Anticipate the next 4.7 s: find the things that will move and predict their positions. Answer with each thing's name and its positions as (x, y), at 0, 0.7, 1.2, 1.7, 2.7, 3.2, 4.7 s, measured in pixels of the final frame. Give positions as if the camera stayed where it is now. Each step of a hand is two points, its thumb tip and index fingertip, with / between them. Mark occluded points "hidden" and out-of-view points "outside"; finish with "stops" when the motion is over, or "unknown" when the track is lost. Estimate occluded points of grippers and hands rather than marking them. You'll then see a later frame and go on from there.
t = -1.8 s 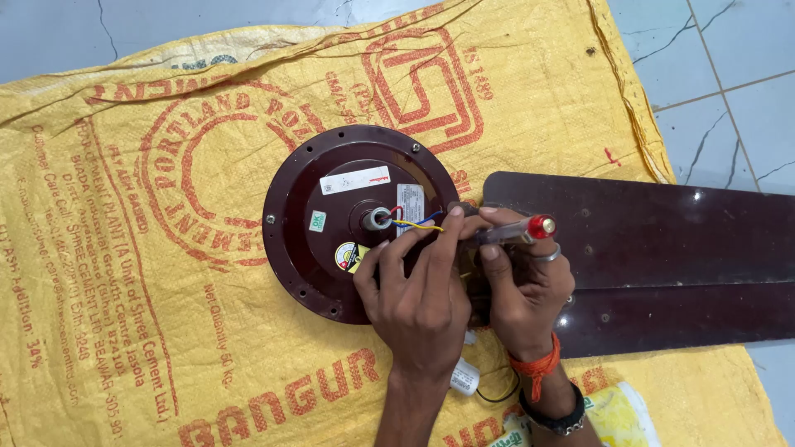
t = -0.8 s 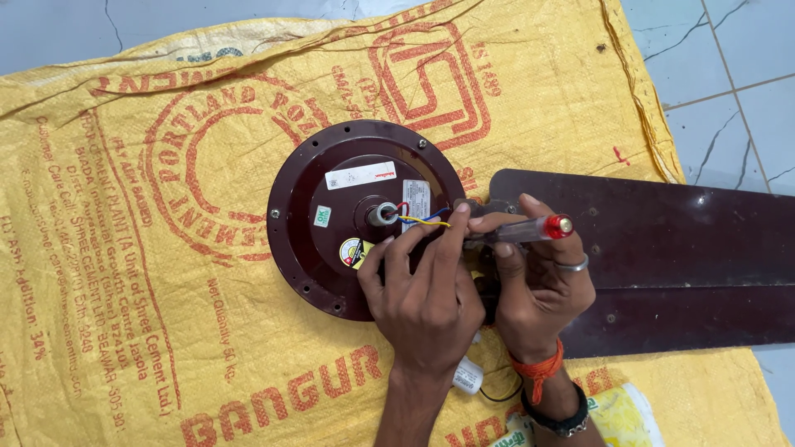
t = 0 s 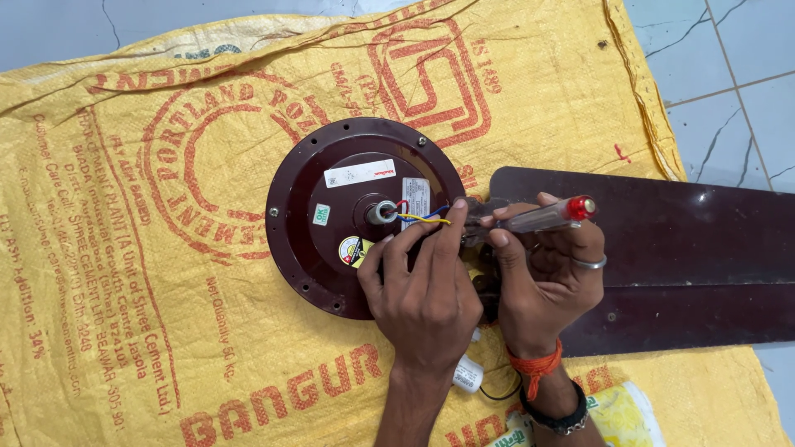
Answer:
clear tester screwdriver with red cap: (542, 219) (522, 240) (544, 226) (537, 223) (511, 252) (532, 240) (521, 228)
left hand: (445, 242)/(458, 205) (447, 241)/(457, 204) (444, 242)/(457, 205) (446, 241)/(458, 203) (461, 235)/(458, 206) (442, 242)/(458, 202) (469, 238)/(462, 213)
right hand: (499, 228)/(545, 199) (493, 238)/(518, 208) (504, 231)/(553, 207) (495, 230)/(541, 208) (484, 244)/(504, 217) (499, 242)/(542, 204) (486, 237)/(525, 203)

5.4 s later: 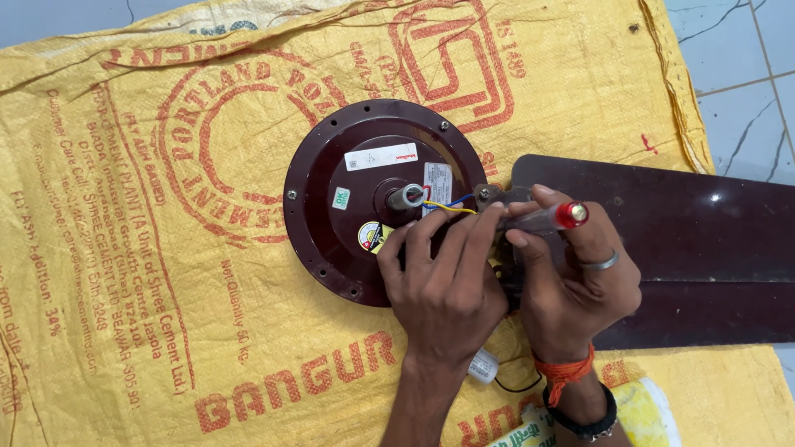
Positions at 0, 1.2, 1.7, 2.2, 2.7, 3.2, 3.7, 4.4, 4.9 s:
clear tester screwdriver with red cap: (544, 221) (564, 225) (550, 227) (549, 232) (553, 232) (554, 233) (569, 231) (567, 224) (560, 232)
left hand: (473, 236)/(491, 202) (478, 235)/(489, 210) (476, 234)/(489, 214) (490, 230)/(487, 216) (480, 232)/(490, 210) (477, 234)/(487, 209) (474, 242)/(491, 205) (485, 234)/(492, 212) (488, 230)/(488, 219)
right hand: (514, 221)/(542, 193) (523, 225)/(611, 227) (515, 228)/(601, 222) (535, 233)/(608, 212) (518, 226)/(594, 214) (542, 231)/(611, 220) (539, 229)/(636, 225) (529, 227)/(620, 211) (534, 228)/(621, 217)

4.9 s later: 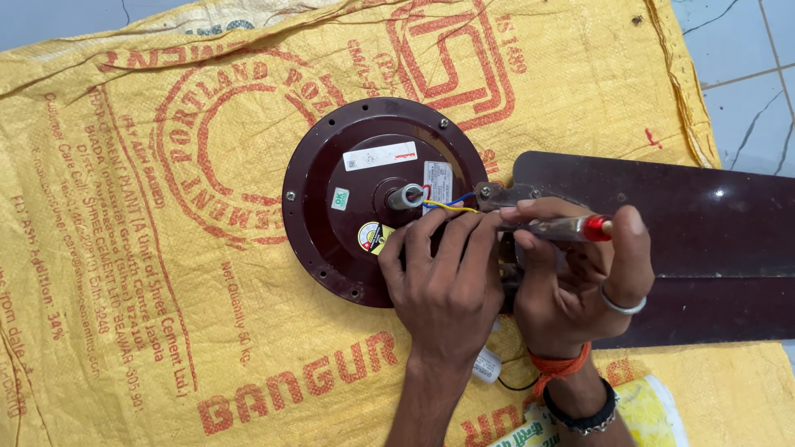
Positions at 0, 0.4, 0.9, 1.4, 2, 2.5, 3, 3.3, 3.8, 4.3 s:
clear tester screwdriver with red cap: (560, 228) (543, 236) (535, 235) (541, 235) (541, 234) (556, 225) (563, 214) (590, 212) (578, 213) (571, 216)
left hand: (488, 227)/(488, 215) (487, 230)/(486, 220) (491, 229)/(489, 215) (491, 226)/(485, 214) (488, 227)/(486, 215) (492, 227)/(490, 210) (487, 227)/(489, 203) (480, 229)/(490, 194) stops
right hand: (534, 224)/(621, 212) (528, 234)/(591, 221) (513, 227)/(587, 213) (530, 236)/(587, 216) (529, 235)/(588, 210) (533, 227)/(626, 208) (521, 217)/(621, 191) (541, 212)/(658, 193) (530, 214)/(635, 193) (524, 219)/(624, 197)

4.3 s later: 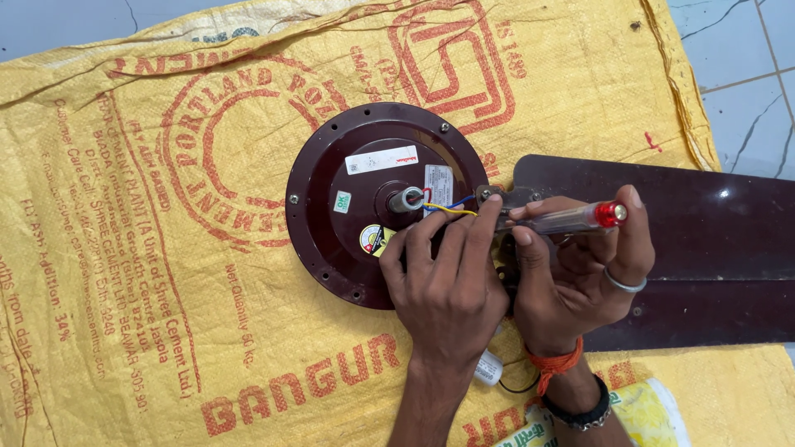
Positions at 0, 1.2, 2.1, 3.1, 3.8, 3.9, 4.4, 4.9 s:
clear tester screwdriver with red cap: (569, 220) (560, 225) (559, 223) (550, 232) (559, 231) (562, 229) (544, 232) (551, 235)
right hand: (524, 223)/(620, 201) (519, 224)/(606, 200) (518, 225)/(608, 192) (512, 232)/(590, 213) (528, 235)/(598, 214) (535, 229)/(607, 214) (531, 235)/(589, 211) (531, 230)/(596, 216)

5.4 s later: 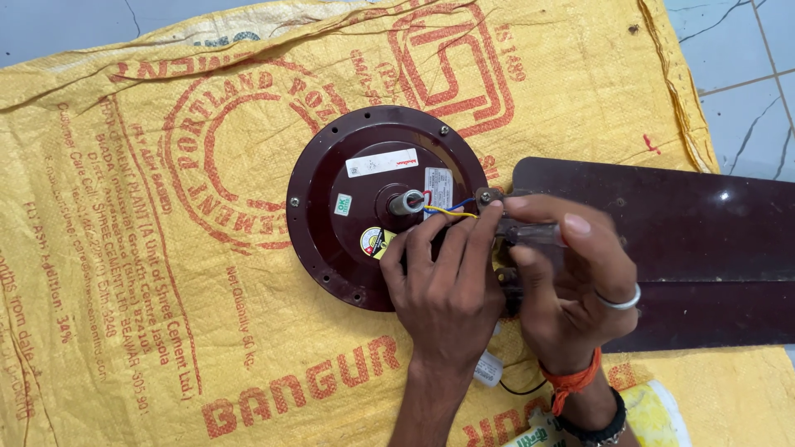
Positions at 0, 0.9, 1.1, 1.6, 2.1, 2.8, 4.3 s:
clear tester screwdriver with red cap: (539, 235) (553, 239) (566, 235) (566, 233) (564, 236) (603, 192) (573, 188)
left hand: (476, 235)/(489, 205) (476, 240)/(492, 205) (477, 239)/(491, 204) (480, 237)/(491, 205) (477, 240)/(493, 207) (480, 237)/(497, 212) (500, 263)/(510, 238)
right hand: (519, 244)/(573, 212) (518, 241)/(595, 225) (537, 230)/(622, 213) (533, 232)/(618, 212) (547, 235)/(655, 222) (593, 209)/(675, 158) (567, 201)/(602, 158)

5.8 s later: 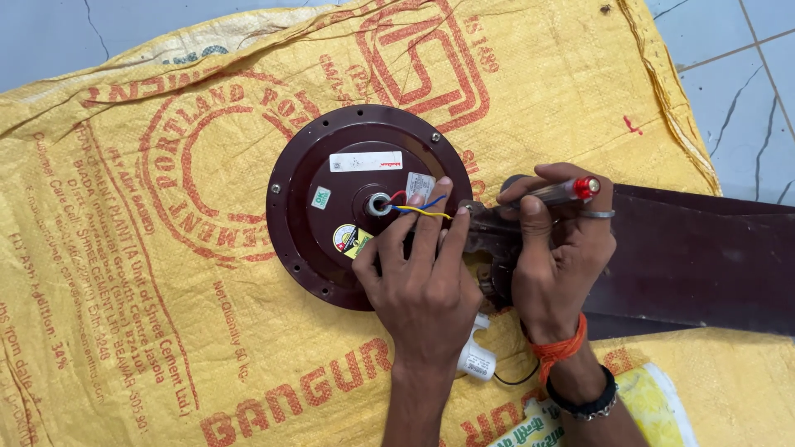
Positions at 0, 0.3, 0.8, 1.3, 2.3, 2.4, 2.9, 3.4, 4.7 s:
clear tester screwdriver with red cap: (550, 195) (581, 195) (574, 194) (566, 202) (536, 215) (536, 216) (543, 215) (545, 207) (542, 207)
left hand: (445, 239)/(461, 213) (447, 234)/(461, 213) (457, 229)/(457, 201) (461, 227)/(459, 206) (461, 229)/(459, 206) (461, 229)/(459, 206) (456, 228)/(456, 202) (464, 230)/(467, 210) (450, 234)/(454, 198)
right hand: (529, 191)/(542, 179) (541, 187)/(585, 163) (521, 196)/(561, 180) (507, 199)/(548, 193) (488, 213)/(524, 190) (488, 211)/(521, 190) (502, 208)/(528, 177) (506, 210)/(525, 190) (510, 211)/(546, 176)

